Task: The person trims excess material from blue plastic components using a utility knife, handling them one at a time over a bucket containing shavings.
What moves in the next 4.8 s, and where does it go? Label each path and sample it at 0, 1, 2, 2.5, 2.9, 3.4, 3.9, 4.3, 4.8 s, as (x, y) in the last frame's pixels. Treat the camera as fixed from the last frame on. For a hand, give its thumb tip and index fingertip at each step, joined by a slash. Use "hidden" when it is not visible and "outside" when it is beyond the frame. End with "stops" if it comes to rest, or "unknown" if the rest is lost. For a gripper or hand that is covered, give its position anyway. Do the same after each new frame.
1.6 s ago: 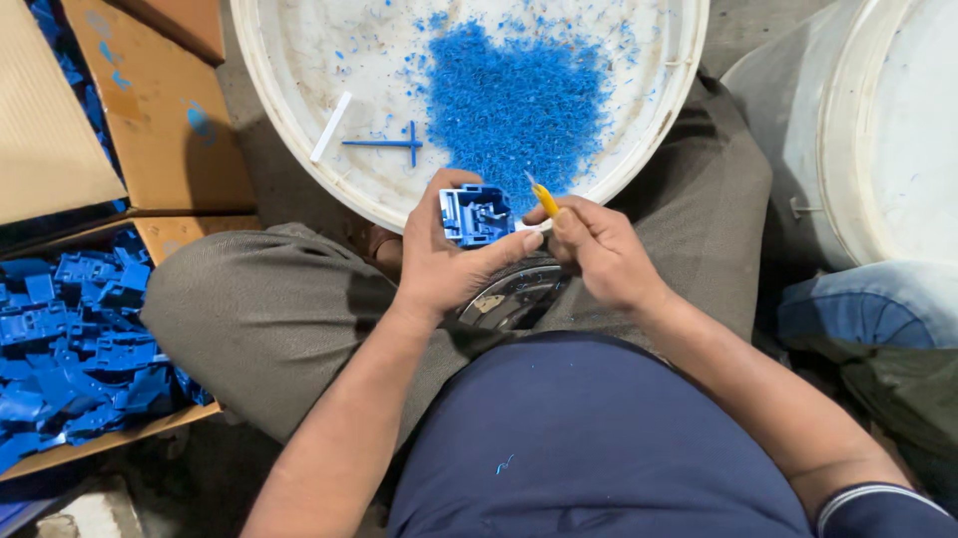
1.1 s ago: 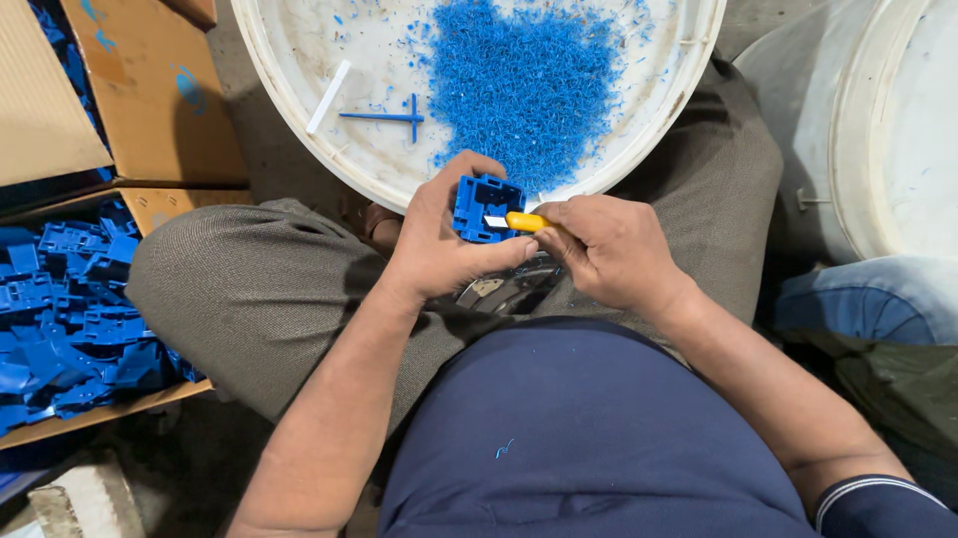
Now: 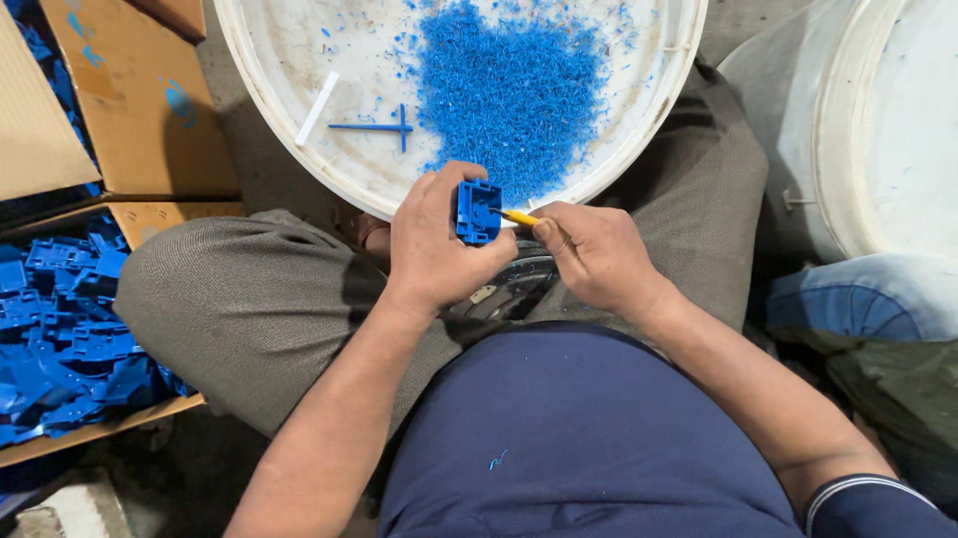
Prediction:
left hand: (503, 230)/(479, 181) (503, 238)/(488, 191) (504, 239)/(491, 193) (504, 240)/(491, 193) (504, 240)/(490, 193) (528, 237)/(489, 193) (538, 227)/(486, 186) (542, 235)/(494, 190) (528, 242)/(496, 197)
right hand: (535, 224)/(533, 224) (534, 228)/(541, 232) (531, 228)/(553, 239) (532, 229)/(552, 241) (530, 229)/(553, 242) (540, 233)/(523, 197) (538, 216)/(540, 226) (537, 219)/(538, 228) (530, 230)/(528, 237)

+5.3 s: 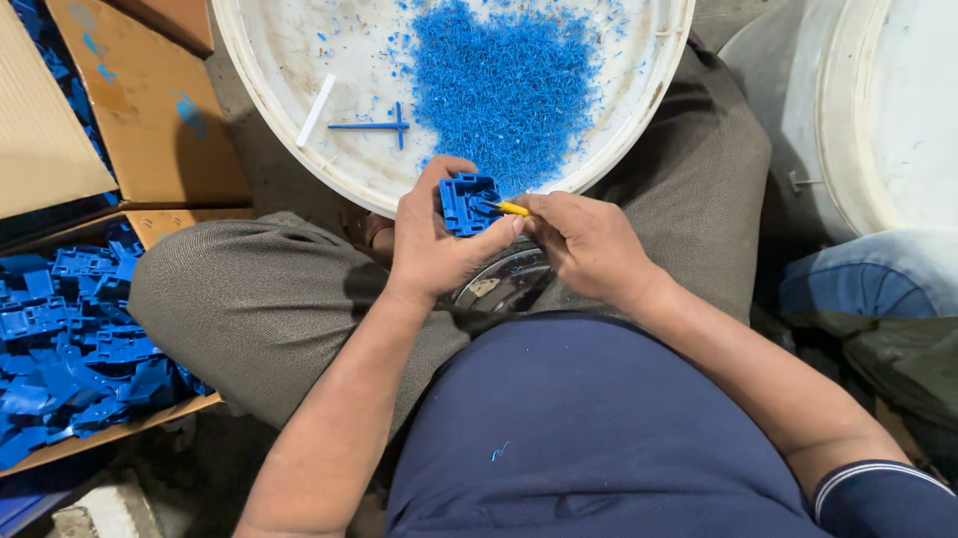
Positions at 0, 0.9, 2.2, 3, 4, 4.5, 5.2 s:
blue plastic housing: (470, 205) (477, 211) (474, 215) (475, 215) (483, 227) (487, 228) (483, 215)
yellow utility knife: (513, 208) (515, 208) (513, 217) (514, 218) (521, 235) (517, 238) (526, 227)
left hand: (518, 224)/(477, 178) (523, 227)/(482, 182) (518, 237)/(486, 189) (516, 241)/(486, 187) (507, 263)/(498, 207) (511, 271)/(504, 210) (524, 255)/(502, 190)
right hand: (526, 224)/(516, 200) (532, 220)/(517, 197) (525, 227)/(519, 207) (524, 228)/(522, 211) (531, 245)/(523, 226) (525, 252)/(526, 218) (533, 235)/(520, 220)

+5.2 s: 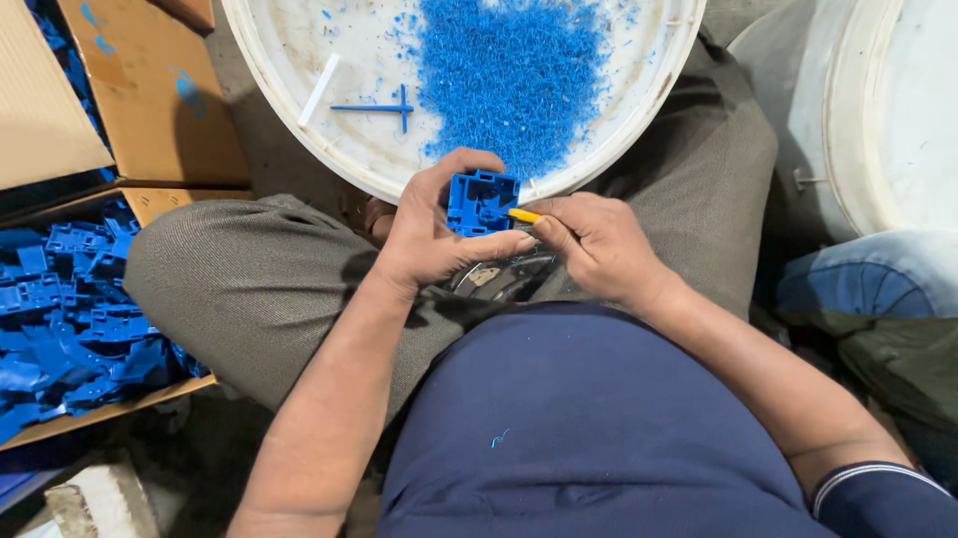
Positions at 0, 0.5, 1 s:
left hand: (523, 245)/(502, 178) (518, 265)/(506, 196) (529, 244)/(498, 179)
right hand: (533, 225)/(520, 210) (530, 240)/(538, 232) (530, 226)/(527, 209)

